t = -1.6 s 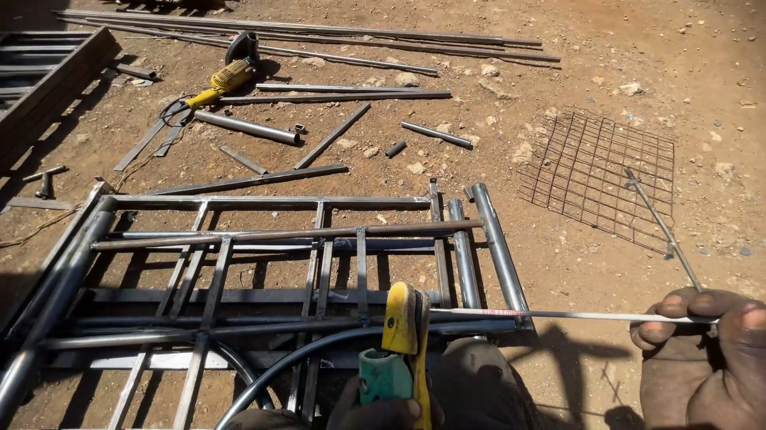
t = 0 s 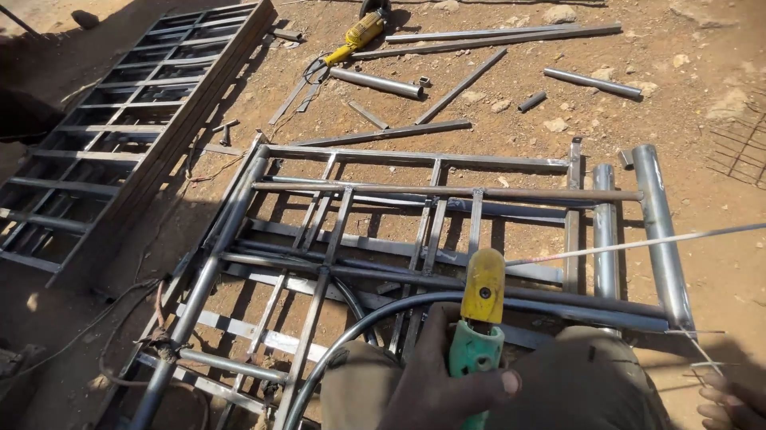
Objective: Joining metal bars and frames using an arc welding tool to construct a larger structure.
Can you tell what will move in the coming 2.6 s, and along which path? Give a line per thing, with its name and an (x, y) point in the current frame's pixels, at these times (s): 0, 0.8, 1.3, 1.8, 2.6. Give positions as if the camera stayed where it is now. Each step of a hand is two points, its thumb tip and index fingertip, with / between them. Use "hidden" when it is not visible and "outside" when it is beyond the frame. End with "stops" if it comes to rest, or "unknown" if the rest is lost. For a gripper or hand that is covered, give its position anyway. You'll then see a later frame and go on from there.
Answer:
yellow and green electrode holder: (479, 328) (576, 356) (573, 355) (589, 268) (610, 164)
thin welding rod: (634, 244) (663, 305) (652, 301) (683, 204) (656, 117)
small wire mesh scrap: (703, 355) (709, 373) (700, 363) outside (694, 261)
left hand: (518, 377)/(488, 329) (606, 401)/(557, 294) (605, 396)/(548, 305) (642, 303)/(579, 231) (654, 183)/(581, 145)
right hand: (728, 398)/(707, 382) (740, 393)/(729, 379) (743, 371)/(730, 365) outside (690, 262)/(678, 273)

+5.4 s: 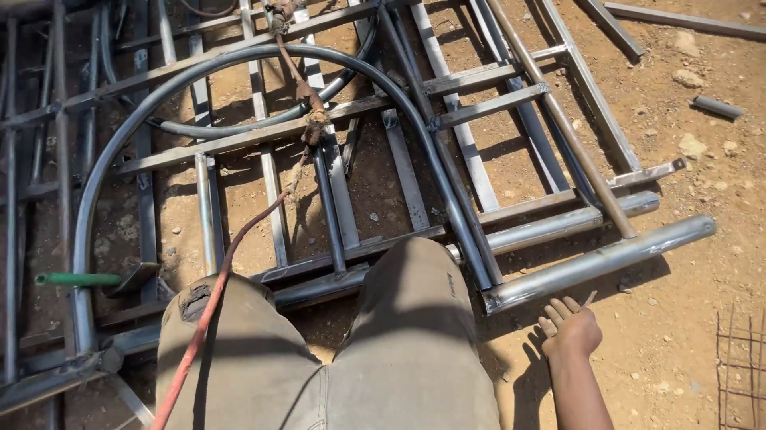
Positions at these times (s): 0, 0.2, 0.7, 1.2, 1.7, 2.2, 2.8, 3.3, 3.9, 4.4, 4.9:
yellow and green electrode holder: hidden (240, 276) (498, 243) (532, 200) (521, 214) (526, 204) (519, 205) (524, 213) (508, 214) (520, 242) (532, 241)
thin welding rod: hidden (378, 147) (596, 189) (606, 167) (598, 178) (609, 163) (601, 164) (604, 177) (586, 181) (615, 205) (624, 204)
small wire mesh scrap: (574, 303) (575, 335) (616, 356) (596, 314) (596, 317) (606, 315) (624, 301) (660, 276) (677, 265) (675, 261) (672, 260)
left hand: (198, 327)/(70, 206) (309, 319)/(225, 199) (518, 283)/(490, 170) (559, 220)/(514, 151) (547, 225)/(505, 159) (552, 222)/(516, 157) (550, 224)/(519, 157) (552, 230)/(526, 164) (528, 239)/(512, 172) (531, 262)/(519, 188) (551, 260)/(540, 183)
right hand: (584, 312)/(564, 301) (566, 359)/(555, 345) (585, 370)/(609, 373) (599, 346)/(594, 339) (600, 344)/(588, 339) (608, 344)/(598, 339) (625, 331)/(617, 328) (659, 306)/(653, 302) (677, 289)/(671, 286) (684, 284)/(676, 281) (683, 284)/(673, 282)

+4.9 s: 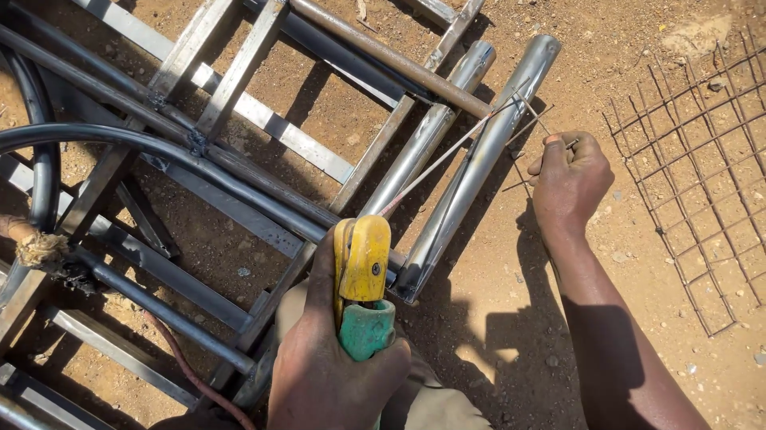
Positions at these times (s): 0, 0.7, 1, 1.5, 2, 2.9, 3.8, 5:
yellow and green electrode holder: (364, 303) (363, 304) (365, 302) (361, 302) (370, 296) (387, 294) (390, 289) (399, 284)
thin welding rod: (436, 164) (432, 168) (434, 168) (433, 162) (438, 162) (452, 155) (452, 148) (455, 150)
small wire mesh scrap: (536, 121) (536, 119) (537, 117) (538, 117) (539, 114) (540, 103) stops
left hand: (394, 328)/(330, 193) (387, 344)/(330, 223) (389, 341)/(329, 223) (404, 326)/(332, 196) (406, 320)/(334, 189) (418, 317)/(348, 174) (420, 338)/(347, 209) (421, 329)/(364, 203)
right hand: (560, 141)/(550, 145) (559, 141)/(550, 143) (560, 143)/(551, 142) (558, 146)/(558, 142) (564, 139)/(572, 129) (585, 114)/(608, 97) (576, 106)/(568, 110) (573, 107)/(582, 101)

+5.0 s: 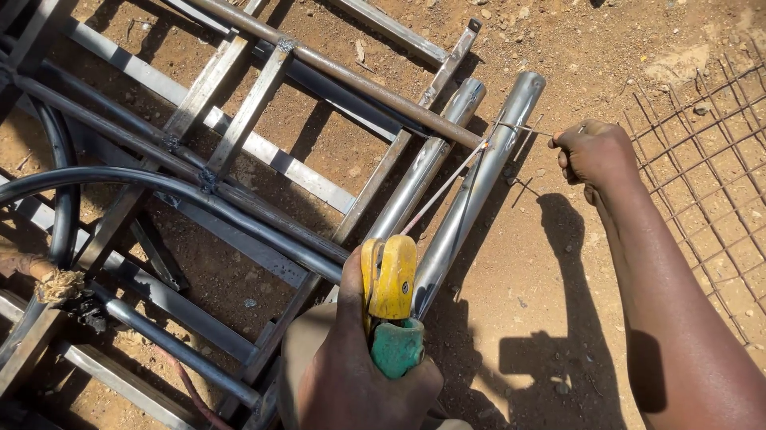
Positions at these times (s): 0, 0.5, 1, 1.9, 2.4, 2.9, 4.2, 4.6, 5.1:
yellow and green electrode holder: (394, 318) (391, 317) (396, 318) (398, 305) (400, 305) (402, 300) (387, 246) (393, 235) (395, 231)
thin welding rod: (442, 189) (438, 185) (444, 188) (444, 179) (443, 181) (448, 174) (429, 129) stops
small wire mesh scrap: (524, 130) (525, 127) (526, 128) (526, 131) (524, 135) (522, 143) (509, 105) stops
left hand: (416, 362)/(360, 240) (430, 347)/(362, 218) (429, 345)/(361, 218) (437, 317)/(358, 187) (437, 305)/(356, 182) (433, 300)/(352, 187) (423, 268)/(351, 190) (416, 271)/(364, 175) (416, 264)/(367, 178)
right hand: (559, 138)/(568, 132) (564, 140)/(588, 120) (563, 138)/(573, 126) (564, 140)/(558, 141) (561, 142)/(556, 145) (547, 161)/(543, 165) (529, 107)/(528, 109) (533, 110)/(531, 111) (527, 115)/(522, 124)

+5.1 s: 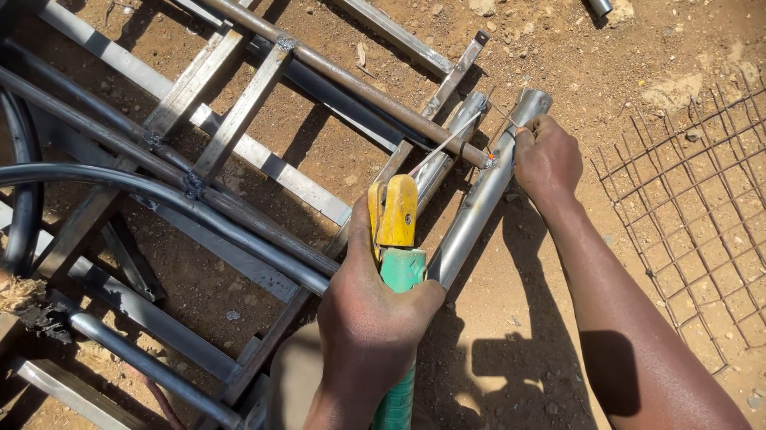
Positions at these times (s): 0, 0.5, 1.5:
yellow and green electrode holder: (400, 251) (433, 269) (419, 278)
thin welding rod: (444, 143) (451, 160) (446, 170)
left hand: (424, 289)/(371, 191) (441, 310)/(389, 203) (435, 322)/(370, 206)
right hand: (527, 131)/(521, 140) (528, 133)/(519, 138) (527, 132)/(531, 118)

